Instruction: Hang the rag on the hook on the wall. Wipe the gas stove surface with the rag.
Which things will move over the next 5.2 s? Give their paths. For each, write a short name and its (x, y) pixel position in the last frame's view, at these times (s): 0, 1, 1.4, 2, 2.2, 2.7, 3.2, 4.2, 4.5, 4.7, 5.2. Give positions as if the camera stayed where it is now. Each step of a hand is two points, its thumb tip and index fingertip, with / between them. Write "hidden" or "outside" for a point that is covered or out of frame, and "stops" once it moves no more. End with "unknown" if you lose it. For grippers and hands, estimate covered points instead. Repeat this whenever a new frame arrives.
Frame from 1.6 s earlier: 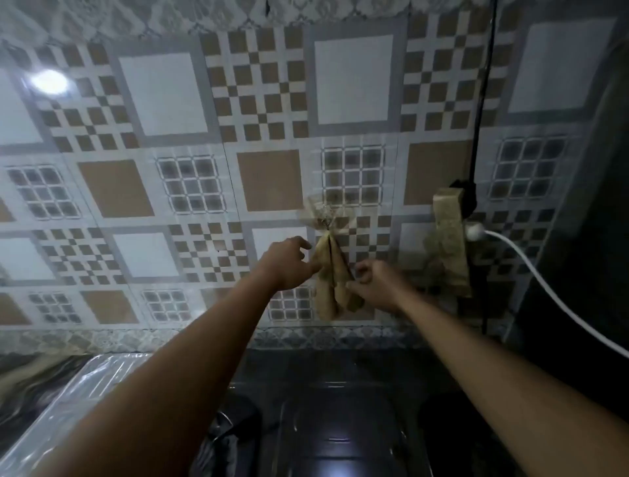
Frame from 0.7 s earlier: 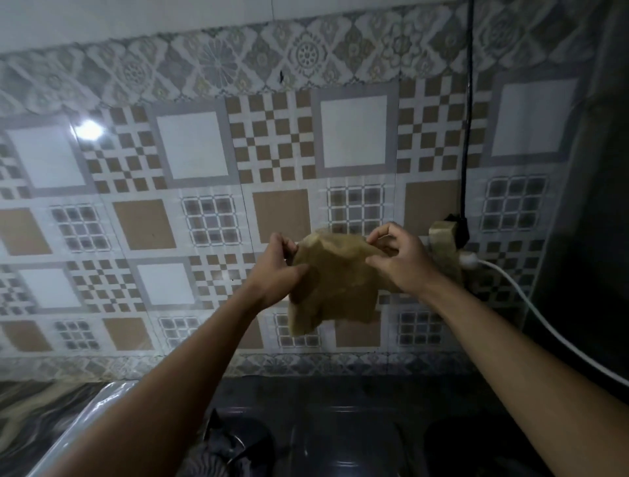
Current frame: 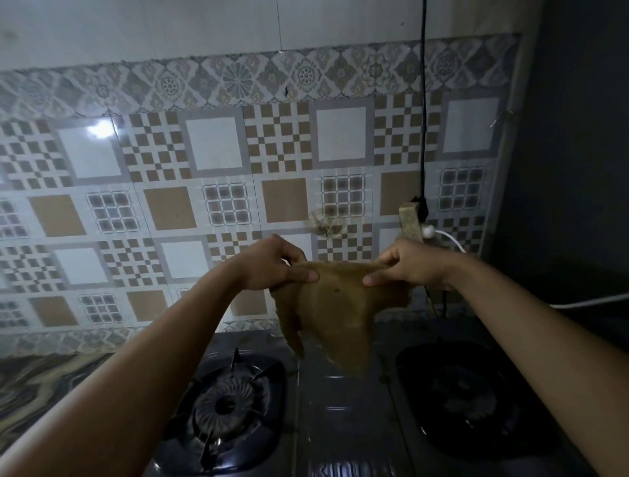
tan cleaning rag: (336, 305) (354, 318) (369, 320) (384, 320) (391, 323) (414, 312) (457, 311) (430, 314) (410, 314) (363, 317) (350, 333)
left hand: (315, 272)/(307, 279) (334, 269)/(330, 276) (339, 256)/(334, 263) (401, 284)/(396, 300) (408, 279)/(398, 296) (384, 260)/(366, 287) (320, 324)/(312, 313) (331, 356)/(307, 321) stops
right hand: (363, 283)/(363, 282) (359, 281)/(360, 291) (377, 287)/(361, 276) (393, 321)/(389, 303) (399, 315)/(400, 307) (412, 315)/(411, 303) (457, 321)/(457, 311) (431, 317)/(438, 310) (417, 328)/(410, 317) (367, 333)/(359, 318) (353, 351)/(352, 326)

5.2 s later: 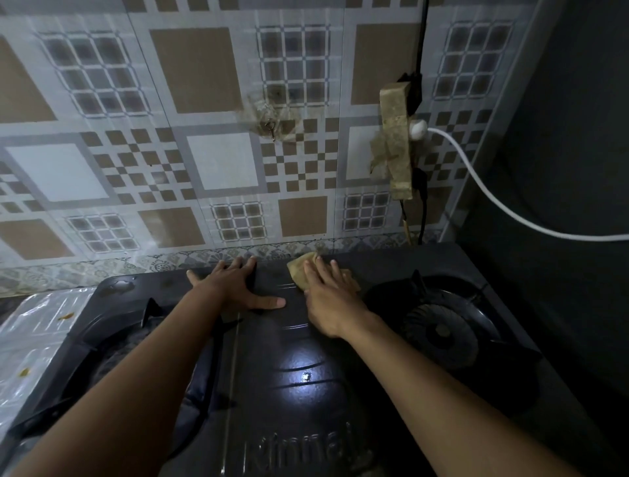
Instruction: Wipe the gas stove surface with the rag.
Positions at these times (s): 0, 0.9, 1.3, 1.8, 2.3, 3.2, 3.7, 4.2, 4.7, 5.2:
tan cleaning rag: (307, 269) (320, 289) (334, 345) (354, 411) (386, 476) (553, 412) (555, 416) (446, 456) outside outside
left hand: (283, 303)/(254, 255) (287, 307)/(257, 259) (289, 307)/(256, 261) (303, 356)/(303, 322) (303, 372)/(301, 329) (305, 373)/(303, 330) (304, 373)/(302, 331) (233, 378)/(248, 331) outside outside
right hand: (309, 292)/(310, 260) (311, 312)/(323, 279) (323, 379)/(333, 333) (344, 448)/(351, 390) outside/(395, 449) (566, 450)/(560, 398) (558, 454)/(557, 404) outside/(448, 435) outside/(231, 447) outside

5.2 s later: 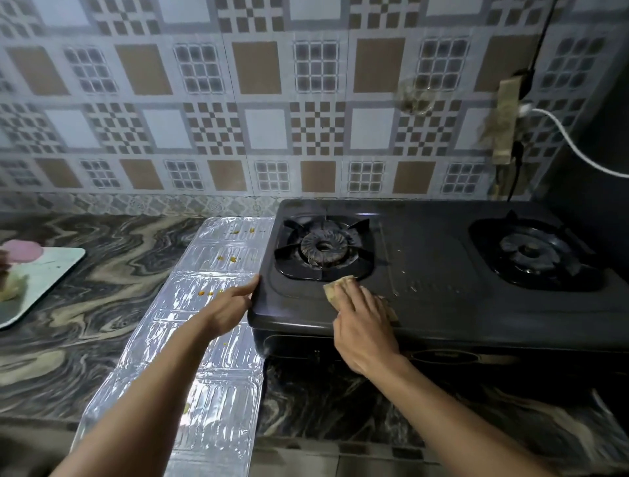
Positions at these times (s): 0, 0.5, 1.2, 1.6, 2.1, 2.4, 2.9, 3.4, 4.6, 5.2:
tan cleaning rag: (346, 293) (280, 287) (380, 297) (395, 278) (389, 241) (386, 221) (384, 201) (381, 214) (266, 199) (291, 161)
left hand: (242, 306)/(258, 281) (261, 280)/(262, 273) (266, 270)/(268, 268) (267, 275)/(266, 266) (256, 280)/(266, 271) (251, 260)/(262, 260) (267, 235)/(271, 238) (281, 216)/(282, 220) (278, 221)/(281, 227) (278, 208)/(269, 204)
right hand: (339, 315)/(338, 285) (273, 315)/(264, 282) (389, 314)/(379, 286) (397, 294)/(394, 266) (391, 255)/(384, 235) (388, 233)/(385, 215) (384, 204)/(385, 194) (376, 194)/(370, 192) (258, 186)/(255, 174) (290, 150)/(290, 142)

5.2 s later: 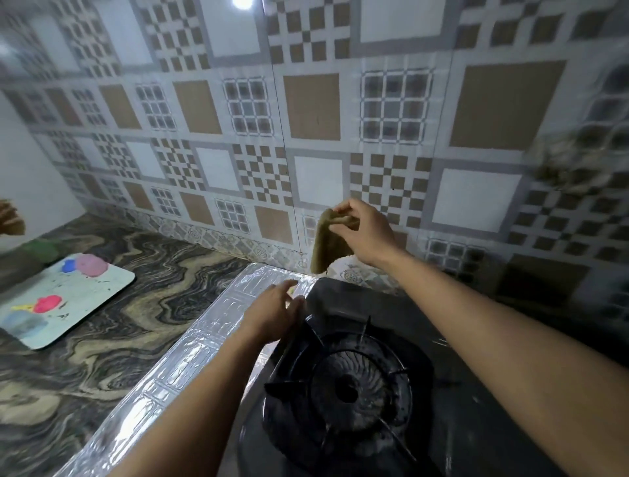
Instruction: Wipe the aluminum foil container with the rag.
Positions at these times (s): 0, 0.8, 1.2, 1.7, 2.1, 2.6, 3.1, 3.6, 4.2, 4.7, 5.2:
tan cleaning rag: (329, 239) (191, 402) (151, 465) (102, 411) (109, 443) (111, 388) (108, 401) (96, 376) (135, 354) (235, 334) (258, 265)
left hand: (303, 297)/(297, 283) (169, 380)/(152, 364) (118, 469)/(111, 432) (57, 387)/(104, 385) (16, 413)/(31, 412) (109, 363)/(110, 330) (75, 322)/(99, 344) (62, 291)/(70, 288) (86, 281)/(99, 230) (161, 303)/(160, 299) (195, 322)/(205, 307)
right hand: (330, 224)/(332, 213) (186, 391)/(250, 385) (120, 369)/(159, 358) (90, 401)/(83, 357) (115, 312)/(101, 303) (98, 293)/(50, 282) (136, 269)/(146, 234) (126, 331)/(145, 324) (115, 332)/(156, 323) (228, 324)/(233, 321) (257, 260)/(260, 257)

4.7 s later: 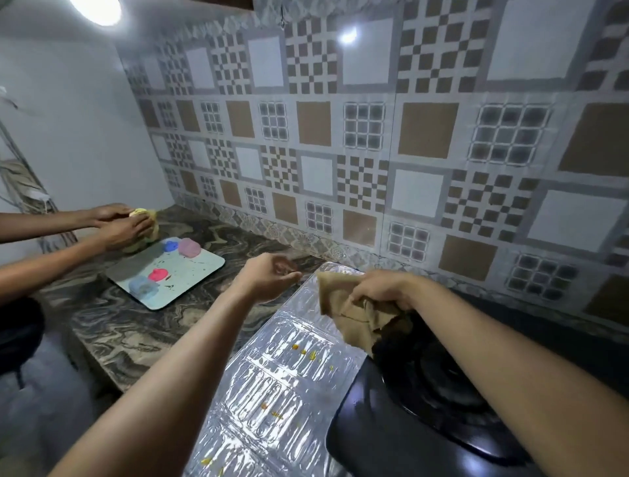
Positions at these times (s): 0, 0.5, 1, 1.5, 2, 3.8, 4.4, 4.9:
tan cleaning rag: (356, 310) (350, 261) (329, 264) (322, 272) (327, 276) (372, 311) (290, 314) (288, 311)
left hand: (303, 276)/(297, 273) (292, 304)/(297, 293) (299, 307)/(306, 295) (302, 301)/(310, 285) (303, 300)/(310, 283) (290, 294)/(293, 278) (269, 321)/(275, 299) (268, 320)/(276, 300)
right hand: (353, 300)/(353, 300) (351, 256)/(351, 255) (330, 278)/(335, 261) (319, 273)/(321, 262) (328, 277)/(329, 265) (370, 286)/(379, 288) (287, 303)/(295, 285) (283, 301)/(289, 285)

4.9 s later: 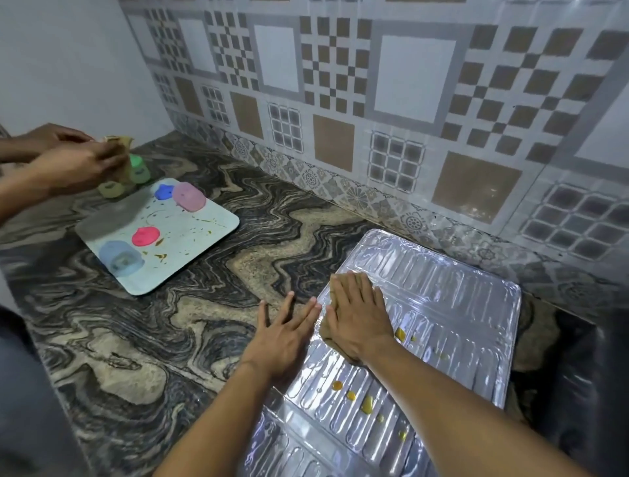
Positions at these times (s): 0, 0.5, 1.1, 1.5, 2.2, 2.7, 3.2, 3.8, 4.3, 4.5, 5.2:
tan cleaning rag: (336, 317) (360, 328) (423, 364) (453, 359) (472, 375) (432, 361) (386, 356) (299, 381) (305, 351) (304, 352) (326, 366)
left hand: (306, 332)/(319, 298) (308, 332)/(319, 297) (312, 332)/(319, 300) (312, 333)/(318, 300) (311, 340)/(317, 298) (306, 332)/(309, 295) (281, 393)/(286, 358) (280, 402)/(282, 381) (277, 406)/(275, 366) (278, 404)/(275, 365) (277, 403)/(276, 360)
right hand: (329, 301)/(337, 271) (355, 315)/(360, 282) (414, 340)/(428, 307) (447, 337)/(469, 308) (483, 341)/(500, 321) (405, 323)/(417, 318) (375, 366)/(378, 333) (298, 373)/(282, 361) (279, 365)/(300, 324) (278, 362)/(307, 318) (316, 383)/(325, 340)

